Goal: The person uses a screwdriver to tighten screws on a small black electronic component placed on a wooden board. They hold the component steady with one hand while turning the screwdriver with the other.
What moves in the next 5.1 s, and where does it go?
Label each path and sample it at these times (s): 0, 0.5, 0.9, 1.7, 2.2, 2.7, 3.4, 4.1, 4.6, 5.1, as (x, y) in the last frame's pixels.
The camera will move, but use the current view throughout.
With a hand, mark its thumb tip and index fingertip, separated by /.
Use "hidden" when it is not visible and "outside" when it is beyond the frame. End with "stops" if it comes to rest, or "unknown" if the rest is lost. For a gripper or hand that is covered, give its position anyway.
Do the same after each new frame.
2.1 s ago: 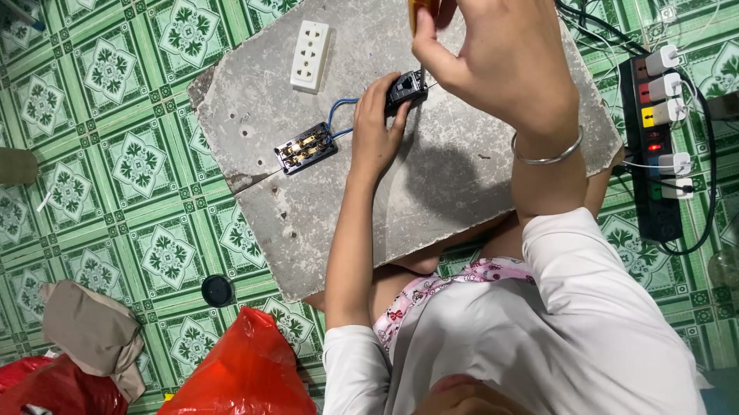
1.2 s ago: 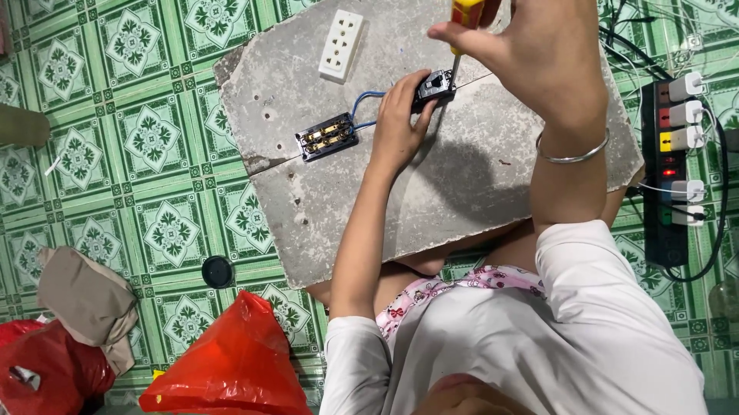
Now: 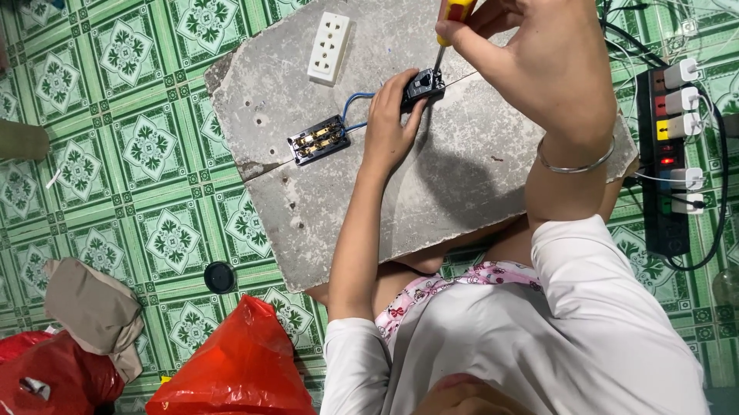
red and yellow screwdriver: (447, 33) (446, 30) (441, 32) (445, 26) (457, 19) (464, 9) (458, 26) (445, 25) (461, 24) (397, 13)
right hand: (442, 28)/(453, 3) (439, 23)/(449, 4) (434, 22)/(445, 4) (441, 12)/(446, 6) outside/(475, 4) (449, 0)/outside (455, 18)/outside (427, 39)/(444, 15) outside/(477, 6) (396, 40)/outside

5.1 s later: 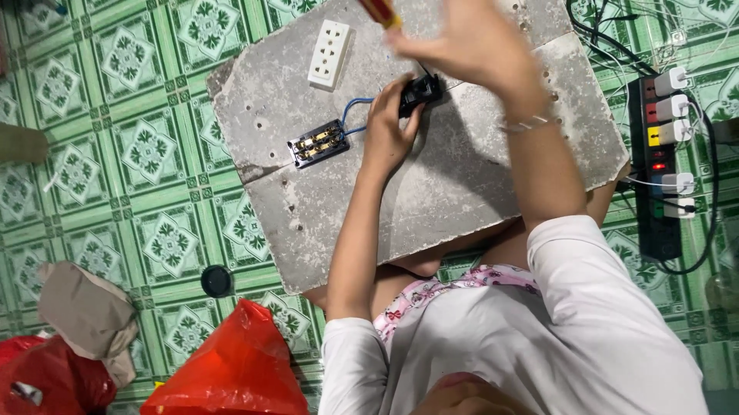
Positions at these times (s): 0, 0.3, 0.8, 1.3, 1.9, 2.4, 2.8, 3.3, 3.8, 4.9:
red and yellow screwdriver: (391, 23) (379, 10) (415, 27) (458, 47) (439, 14) (447, 21) (441, 18) (434, 15) (443, 23) (441, 33)
right hand: (390, 48)/outside (399, 47)/(378, 41) outside outside/(442, 2) (407, 17)/(446, 13) (460, 17)/(459, 5) unknown

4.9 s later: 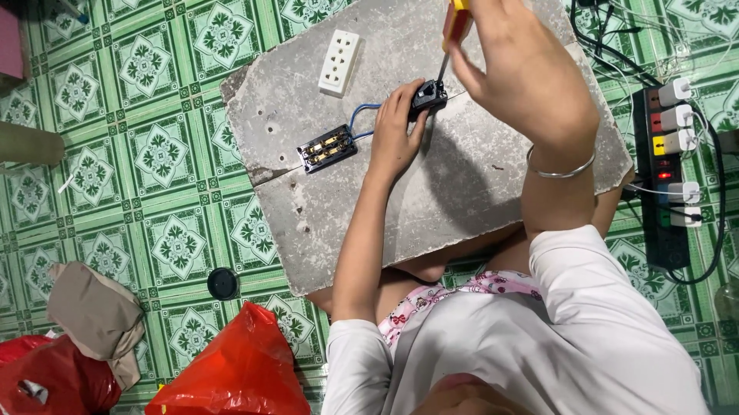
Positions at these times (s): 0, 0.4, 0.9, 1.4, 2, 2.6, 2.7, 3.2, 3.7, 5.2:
right hand: (453, 43)/(457, 16) (446, 59)/(444, 24) (452, 49)/(454, 14) (443, 37)/(458, 20) (443, 51)/(445, 14) (466, 47)/(458, 2) (457, 46)/(445, 14) (461, 48)/(443, 8) (465, 31)/(465, 10) (441, 46)/(448, 16)

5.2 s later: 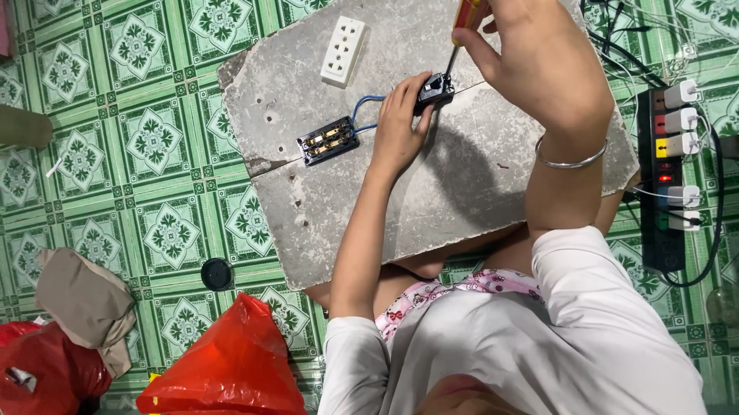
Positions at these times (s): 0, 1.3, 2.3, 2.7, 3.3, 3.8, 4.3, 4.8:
red and yellow screwdriver: (458, 36) (463, 27) (465, 38) (457, 31) (473, 31) (470, 31) (455, 38) (473, 26)
right hand: (458, 35)/(468, 2) (454, 16)/(469, 5) (452, 45)/outside (451, 40)/(444, 13) (457, 5)/outside (443, 38)/outside (447, 47)/outside (455, 33)/outside

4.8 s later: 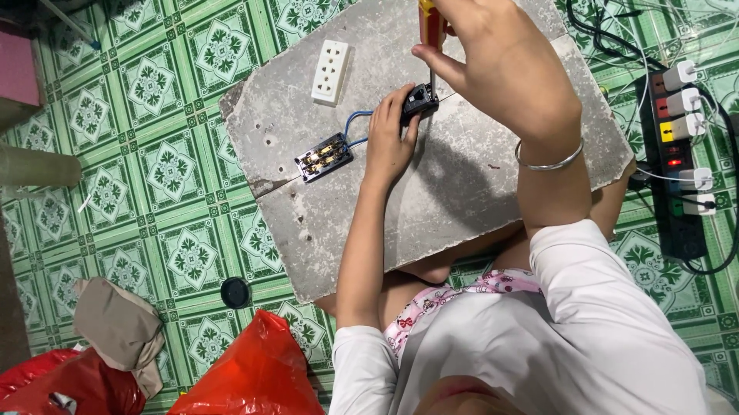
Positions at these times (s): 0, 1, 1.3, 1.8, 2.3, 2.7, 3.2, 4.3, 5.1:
red and yellow screwdriver: (432, 39) (427, 42) (419, 38) (426, 41) (408, 52) (437, 28) (429, 49) (448, 56) (447, 47)
right hand: (417, 47)/(425, 13) (422, 52)/outside (416, 50)/outside (427, 51)/outside (403, 70)/outside (421, 21)/outside (430, 48)/outside (419, 58)/(450, 37) (418, 57)/(429, 23)

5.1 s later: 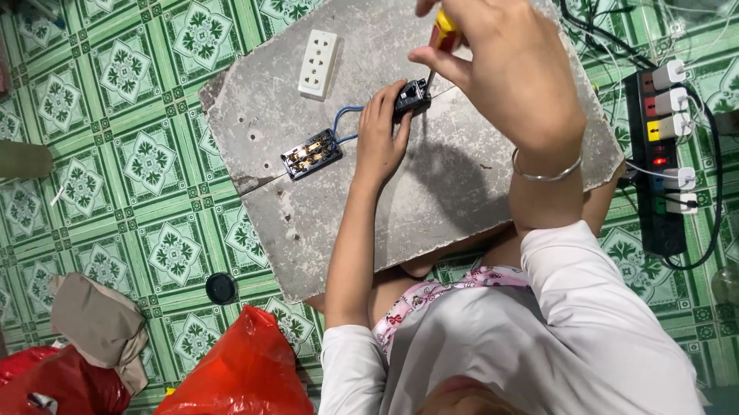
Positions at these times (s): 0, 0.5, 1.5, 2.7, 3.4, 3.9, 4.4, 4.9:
red and yellow screwdriver: (441, 41) (450, 53) (423, 65) (405, 53) (415, 59) (417, 62) (427, 66) (428, 67)
right hand: (410, 52)/(422, 15) (436, 57)/(457, 21) (418, 65)/(440, 55) (413, 45)/(404, 39) (405, 50)/(423, 29) (405, 65)/(420, 33) (434, 69)/(439, 47) (426, 66)/(428, 46)

